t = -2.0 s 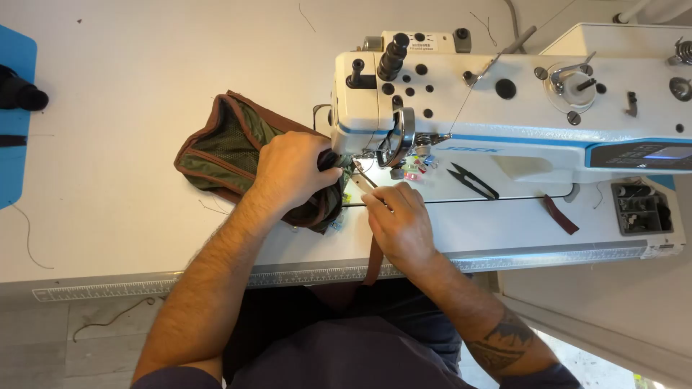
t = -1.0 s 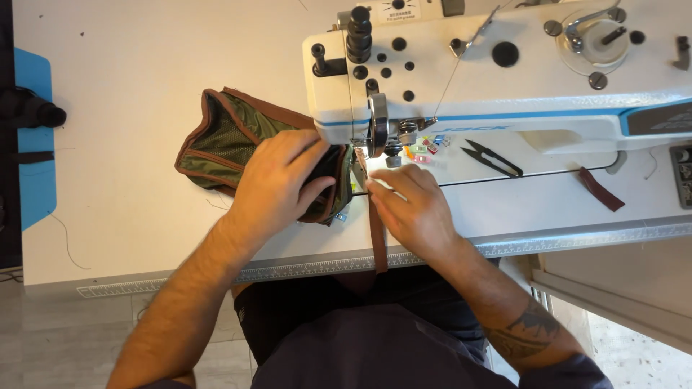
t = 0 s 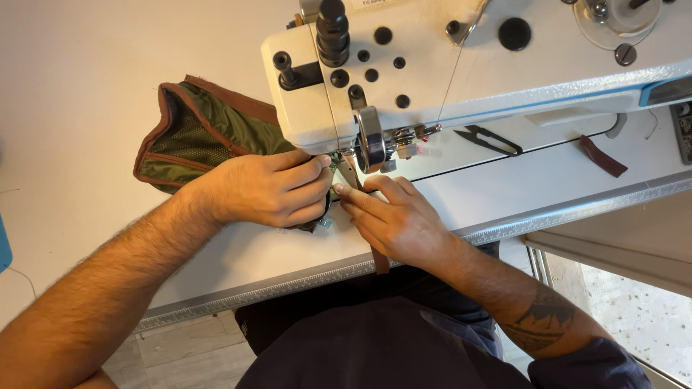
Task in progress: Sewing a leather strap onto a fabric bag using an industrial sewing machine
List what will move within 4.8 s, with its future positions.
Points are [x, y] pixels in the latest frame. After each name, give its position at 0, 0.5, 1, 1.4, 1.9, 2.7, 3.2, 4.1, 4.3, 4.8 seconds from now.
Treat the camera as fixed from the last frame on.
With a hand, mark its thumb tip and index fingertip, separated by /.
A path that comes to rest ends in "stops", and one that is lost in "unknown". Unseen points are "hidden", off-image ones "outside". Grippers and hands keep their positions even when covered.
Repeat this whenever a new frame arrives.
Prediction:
green fabric bag with brown trim: [222, 146] [233, 140] [253, 184] [252, 185] [247, 175] [236, 176] [246, 173] [255, 181] [256, 182] [258, 176]
long brown strap: [379, 257] [370, 227] [369, 234] [372, 232] [357, 222] [343, 212] [345, 219] [350, 227] [347, 229] [363, 226]
left hand: [325, 189]/[322, 189] [317, 178]/[333, 188] [335, 176]/[345, 172] [328, 187]/[342, 176] [325, 177]/[328, 175] [330, 169]/[328, 168] [334, 166]/[333, 168] [316, 156]/[321, 157] [303, 151]/[318, 155] [322, 160]/[321, 174]
right hand: [350, 214]/[342, 205] [370, 173]/[373, 182] [365, 162]/[351, 166] [361, 154]/[351, 162] [362, 166]/[370, 164] [334, 167]/[331, 168] [343, 171]/[333, 169] [365, 178]/[343, 172] [371, 182]/[340, 177] [368, 172]/[376, 194]

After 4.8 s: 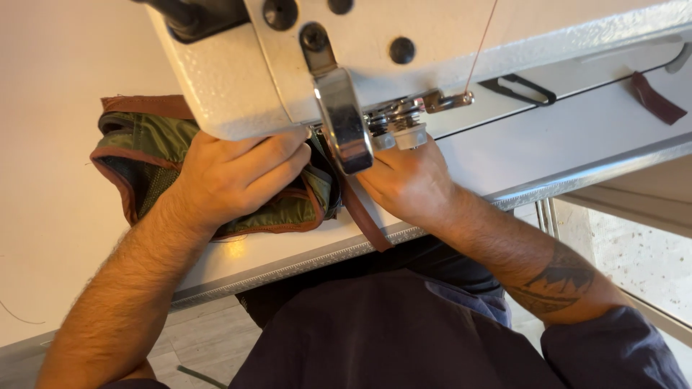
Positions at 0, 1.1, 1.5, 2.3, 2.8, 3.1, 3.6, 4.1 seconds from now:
green fabric bag with brown trim: [211, 164] [157, 214] [191, 186] [204, 162] [202, 162] [194, 161] stops
long brown strap: [357, 207] [351, 217] [352, 215] [394, 188] [394, 191] [402, 178] [375, 201] [337, 204]
left hand: [295, 136]/[297, 153] [254, 192]/[244, 196] [305, 236]/[312, 221] [332, 179]/[308, 165] [315, 160]/[303, 155] [326, 148]/[312, 139] [326, 130]/[309, 116] [325, 125]/[309, 103]
right hand: [359, 144]/[370, 171] [339, 157]/[333, 140] [338, 164]/[344, 163] [377, 122]/[374, 120] [370, 125]/[371, 129] [347, 131]/[366, 126] [346, 134]/[343, 141] [338, 154]/[331, 155]

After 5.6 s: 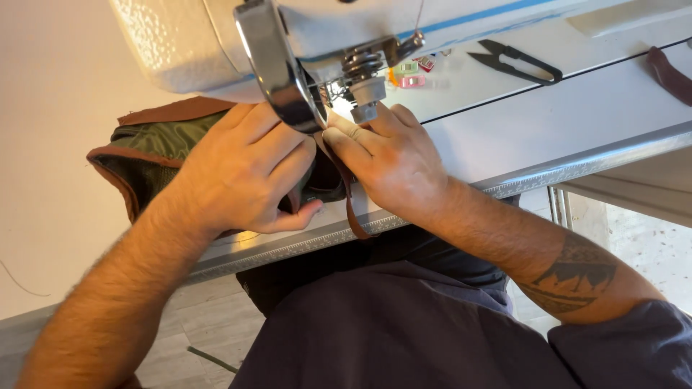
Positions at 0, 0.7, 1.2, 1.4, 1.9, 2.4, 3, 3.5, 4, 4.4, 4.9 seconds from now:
green fabric bag with brown trim: [200, 162] [188, 160] [174, 138] [167, 132] [165, 134] [173, 134] [163, 134] [164, 139] [178, 150] [187, 155] [187, 155]
long brown strap: [347, 189] [335, 191] [317, 171] [310, 171] [305, 174] [307, 173] [306, 173] [307, 175] [318, 172] [321, 168] [325, 167]
left hand: [325, 195]/[306, 150] [319, 193]/[302, 146] [292, 192]/[279, 152] [287, 193]/[271, 151] [287, 193]/[279, 149] [285, 189]/[273, 152] [286, 191]/[278, 150] [289, 192]/[277, 152] [303, 188]/[291, 144] [307, 181]/[292, 141] [305, 178]/[287, 148]
right hand: [342, 132]/[333, 131] [372, 134]/[357, 145] [358, 129]/[323, 109] [350, 131]/[315, 112] [340, 133]/[311, 119] [353, 127]/[324, 118] [335, 135]/[310, 113] [337, 135]/[308, 113] [342, 130]/[307, 107] [361, 129]/[332, 121] [349, 132]/[320, 129]

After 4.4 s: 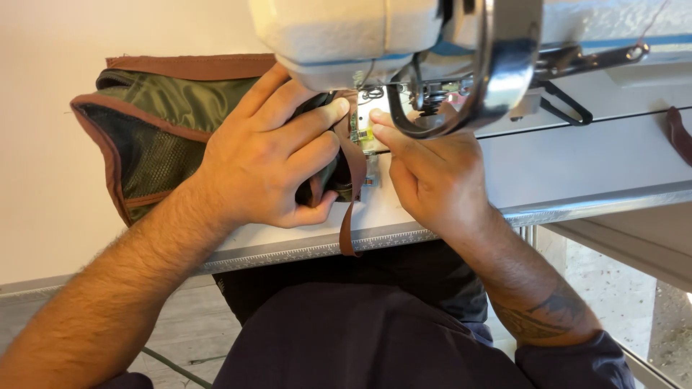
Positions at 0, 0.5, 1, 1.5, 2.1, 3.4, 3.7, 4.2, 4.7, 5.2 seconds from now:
long brown strap: [356, 173] [361, 173] [365, 171] [361, 173] [373, 166] [351, 175] [350, 178] [351, 177] [355, 174] [356, 167]
left hand: [336, 184]/[330, 139] [339, 181]/[327, 146] [338, 189]/[328, 148] [329, 187]/[320, 147] [338, 196]/[328, 132] [328, 188]/[329, 147] [328, 188]/[327, 147] [329, 184]/[325, 153] [333, 180]/[327, 149] [335, 174]/[328, 145]
right hand: [404, 138]/[377, 125] [390, 139]/[361, 131] [389, 128]/[373, 116] [355, 115]/[361, 123] [376, 98]/[373, 110] [365, 138]/[347, 119] [365, 132]/[345, 116] [367, 123]/[344, 111] [371, 119]/[342, 106] [370, 119]/[352, 109]

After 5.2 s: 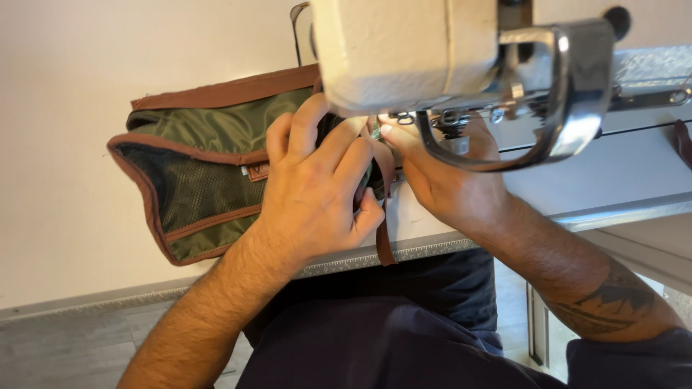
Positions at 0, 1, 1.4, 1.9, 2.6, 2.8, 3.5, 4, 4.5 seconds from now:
green fabric bag with brown trim: [243, 164] [214, 196] [241, 167] [236, 160] [237, 170] [236, 170] [234, 170] [234, 167] [226, 162]
long brown strap: [386, 184] [388, 185] [389, 183] [388, 191] [396, 186] [383, 190] [382, 194] [371, 194] [368, 190]
left hand: [366, 191]/[359, 163] [362, 196]/[354, 154] [338, 172]/[342, 151] [332, 161]/[313, 169] [336, 143]/[337, 147] [334, 129]/[335, 147] [347, 142]/[363, 124] [343, 148]/[347, 136] [345, 143]/[346, 128]
right hand: [399, 136]/[381, 128] [459, 144]/[451, 155] [379, 144]/[391, 155] [385, 144]/[380, 141] [403, 114]/[428, 116] [382, 126]/[383, 140] [377, 145]/[369, 128] [399, 153]/[383, 131] [399, 151]/[376, 129]

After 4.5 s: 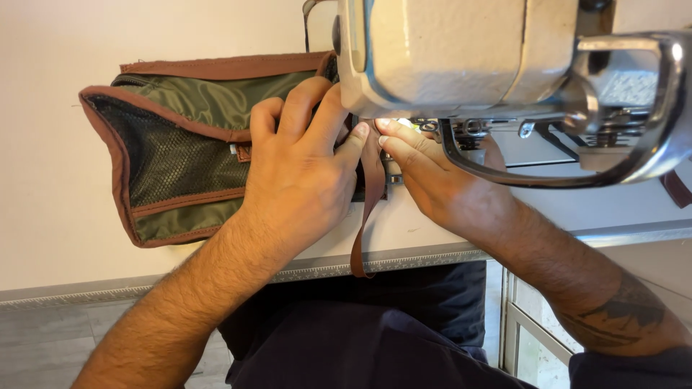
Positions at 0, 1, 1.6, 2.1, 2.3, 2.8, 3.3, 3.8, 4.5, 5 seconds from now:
green fabric bag with brown trim: [229, 149] [235, 137] [242, 137] [238, 133] [234, 134] [234, 135] [237, 128] [241, 133] [238, 130] [240, 124]
long brown strap: [373, 192] [375, 194] [378, 193] [368, 194] [366, 195] [364, 194] [373, 190] [379, 196] [389, 205] [405, 212]
left hand: [355, 142]/[357, 127] [363, 129]/[354, 130] [341, 144]/[379, 127] [369, 130]/[368, 137] [368, 130]/[365, 137] [360, 132]/[356, 143] [349, 133]/[364, 130] [361, 170]/[361, 154] [348, 174]/[388, 159] [359, 176]/[354, 170]
right hand: [404, 157]/[384, 132] [418, 164]/[404, 150] [416, 169]/[405, 148] [405, 166]/[387, 140] [407, 166]/[384, 140] [410, 156]/[385, 134] [435, 147]/[438, 128] [419, 174]/[407, 156] [411, 151]/[398, 151] [402, 148]/[396, 153]

